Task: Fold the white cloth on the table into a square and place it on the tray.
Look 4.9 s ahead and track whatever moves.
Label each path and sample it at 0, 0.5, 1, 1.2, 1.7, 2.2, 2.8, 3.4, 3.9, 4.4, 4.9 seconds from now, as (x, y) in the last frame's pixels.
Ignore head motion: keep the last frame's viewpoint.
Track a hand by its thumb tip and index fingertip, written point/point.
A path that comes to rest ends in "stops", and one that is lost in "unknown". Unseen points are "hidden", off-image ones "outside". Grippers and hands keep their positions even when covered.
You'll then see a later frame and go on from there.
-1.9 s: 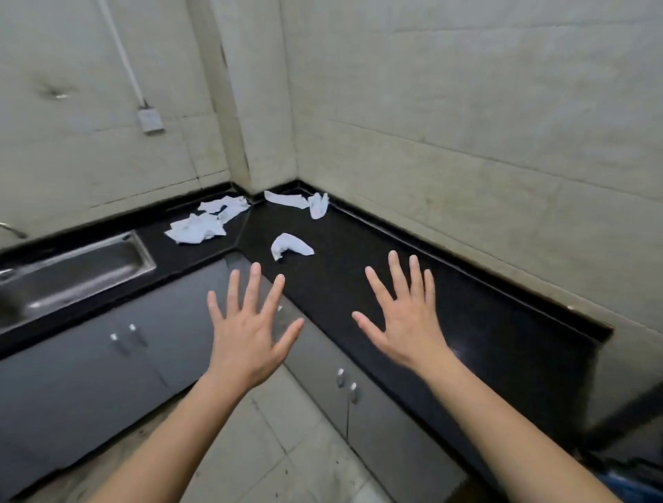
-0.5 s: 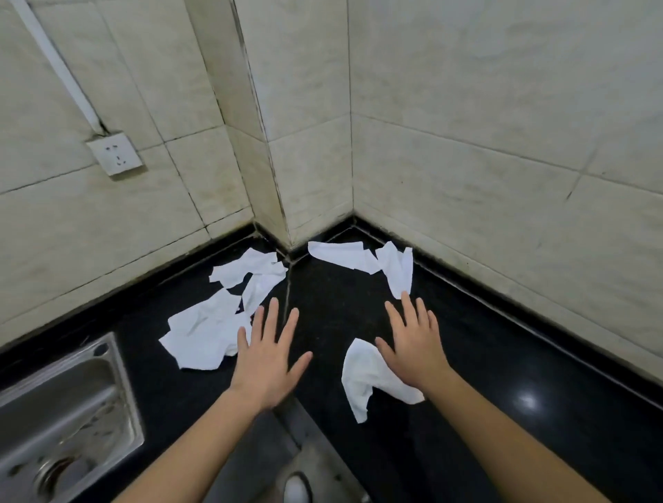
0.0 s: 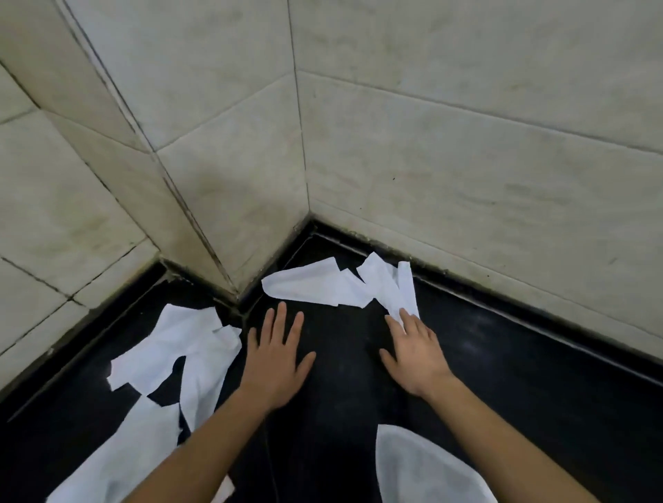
small white cloth: (316, 284) (316, 284) (294, 356) (282, 380) (270, 392) (293, 437) (306, 398) (308, 420) (304, 433) (300, 408) (295, 406)
left hand: (312, 348)/(295, 312) (302, 328)/(296, 306) (286, 434)/(282, 414) (265, 468)/(259, 460) (313, 470)/(305, 440) outside/(271, 502) (246, 395)/(252, 387) outside outside (235, 407)/(234, 404) (245, 405)/(235, 394)
right hand: (381, 346)/(390, 311) (351, 330)/(354, 303) (367, 427)/(368, 407) (363, 426)/(359, 405) (341, 408)/(328, 380) (369, 480)/(356, 460) (366, 372)/(367, 370) (378, 457)/(373, 455) (371, 449)/(360, 437) (341, 367)/(338, 360) (334, 373)/(330, 355)

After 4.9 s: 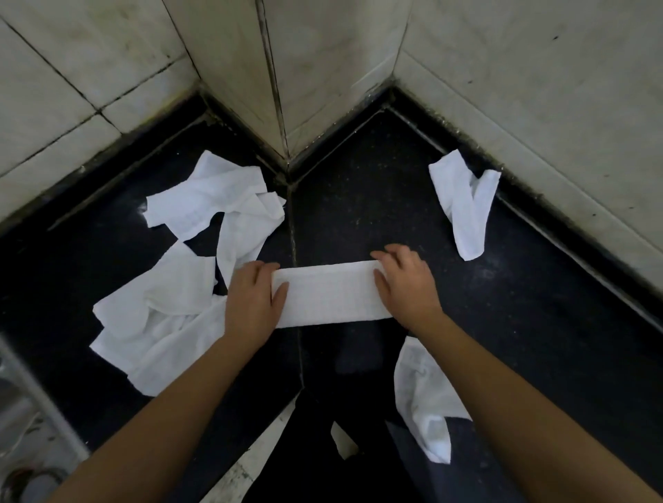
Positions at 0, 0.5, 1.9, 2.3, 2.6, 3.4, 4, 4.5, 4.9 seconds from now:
small white cloth: (330, 294) (321, 297) (334, 306) (339, 299) (395, 246) (339, 353) (339, 349) (341, 318) (340, 315)
left hand: (283, 281)/(273, 267) (304, 310)/(297, 274) (361, 271)/(401, 261) (368, 264)/(368, 260) (375, 213)/(366, 210) (316, 418)/(311, 416) (307, 406)/(307, 395) (321, 301)/(317, 298) (313, 289)/(309, 293)
right hand: (379, 273)/(379, 254) (339, 307)/(343, 265) (388, 315)/(391, 315) (403, 292)/(404, 285) (443, 232)/(445, 231) (375, 418)/(375, 411) (365, 405)/(373, 398) (370, 302)/(372, 302) (369, 296)/(369, 294)

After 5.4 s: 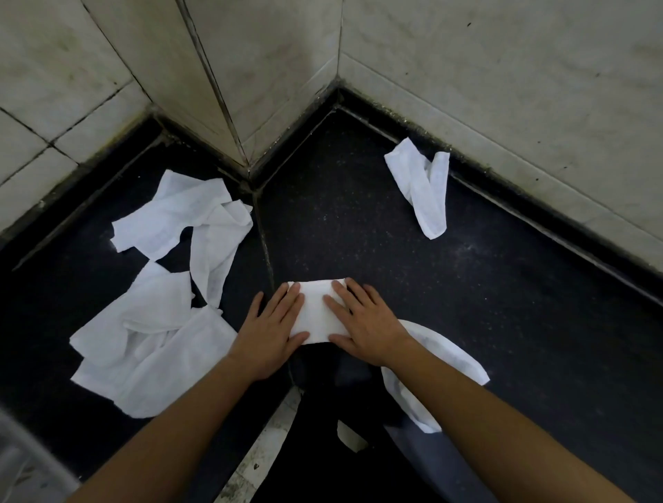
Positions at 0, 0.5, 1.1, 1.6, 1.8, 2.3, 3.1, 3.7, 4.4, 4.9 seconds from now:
small white cloth: (317, 310) (319, 308) (318, 316) (317, 312) (323, 282) (413, 294) outside outside hidden hidden
left hand: (306, 330)/(298, 296) (309, 332)/(299, 292) (321, 284)/(352, 279) (322, 280)/(328, 280) (307, 264)/(310, 263) (390, 269)/(395, 264) outside outside unknown
right hand: (331, 332)/(331, 296) (331, 329)/(338, 284) (347, 327)/(357, 325) (329, 309)/(336, 301) (344, 284)/(340, 280) (451, 290)/(439, 302) outside outside unknown

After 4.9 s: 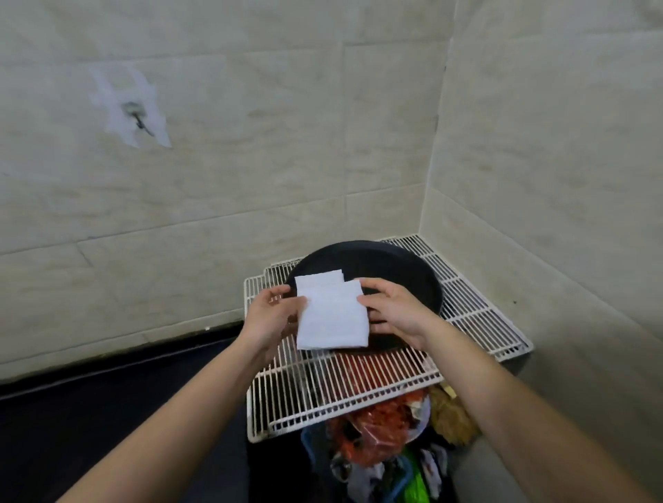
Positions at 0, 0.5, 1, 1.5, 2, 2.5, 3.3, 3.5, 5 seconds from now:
small white cloth: (333, 316) (318, 282) (319, 285) (318, 284) (323, 284) (323, 284) hidden hidden hidden
left hand: (305, 301)/(292, 290) (292, 279)/(285, 270) (296, 289)/(286, 275) (301, 292)/(297, 279) (292, 282)/(285, 267) (183, 380)/(150, 345) unknown
right hand: (358, 296)/(352, 280) (337, 270)/(339, 259) (339, 277)/(346, 262) (338, 287)/(337, 272) (344, 277)/(346, 259) (251, 330)/(253, 286) outside unknown

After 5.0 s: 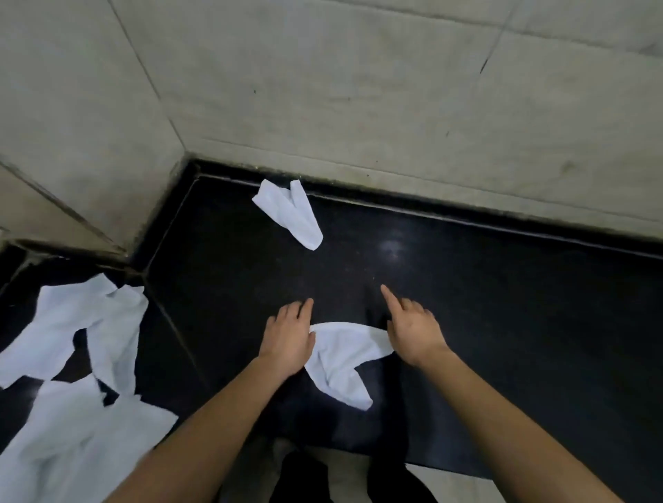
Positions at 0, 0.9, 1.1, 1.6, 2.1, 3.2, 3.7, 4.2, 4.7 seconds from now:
small white cloth: (342, 355) (322, 341) (317, 330) (240, 288) (276, 369) (265, 347) (266, 347) (261, 351) (266, 347)
left hand: (313, 328)/(308, 294) (275, 331)/(274, 331) (255, 332)/(247, 334) (163, 294)/(167, 289) (241, 465)/(244, 450) (204, 354)/(202, 350) (206, 354)/(205, 348) (244, 371)/(228, 343) (261, 369)/(244, 341)
right hand: (392, 321)/(389, 282) (380, 303)/(378, 304) (378, 287)/(372, 290) (310, 245)/(305, 241) (345, 387)/(341, 381) (302, 304)/(299, 302) (301, 303)/(299, 300) (273, 357)/(268, 331) (290, 349)/(288, 330)

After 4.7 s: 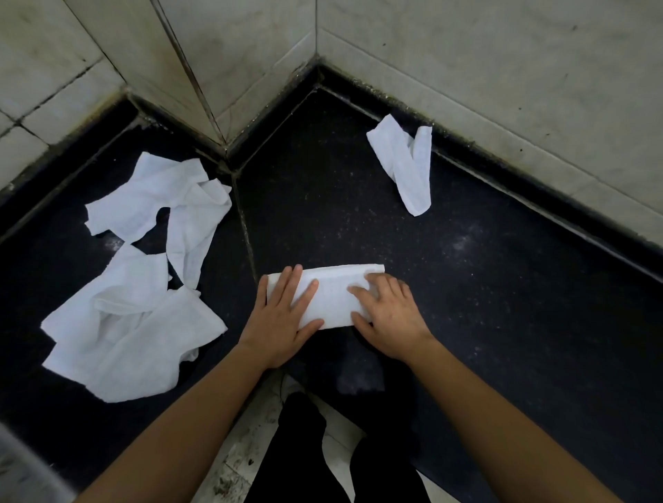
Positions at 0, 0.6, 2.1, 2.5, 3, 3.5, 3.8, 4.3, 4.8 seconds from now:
small white cloth: (329, 297) (318, 299) (337, 298) (393, 215) (341, 342) (341, 334) (341, 316) (339, 308) (336, 314)
left hand: (318, 317)/(309, 280) (302, 313)/(291, 274) (365, 255)/(370, 252) (356, 198)/(362, 192) (315, 408)/(316, 406) (322, 367)/(312, 368) (315, 301)/(314, 299) (312, 293)/(302, 276) (315, 326)/(307, 287)
right hand: (356, 310)/(357, 288) (322, 303)/(333, 265) (397, 293)/(403, 285) (432, 223)/(430, 215) (377, 402)/(369, 394) (365, 366)/(379, 363) (367, 295)/(369, 293) (363, 291)/(370, 272) (351, 328)/(359, 288)

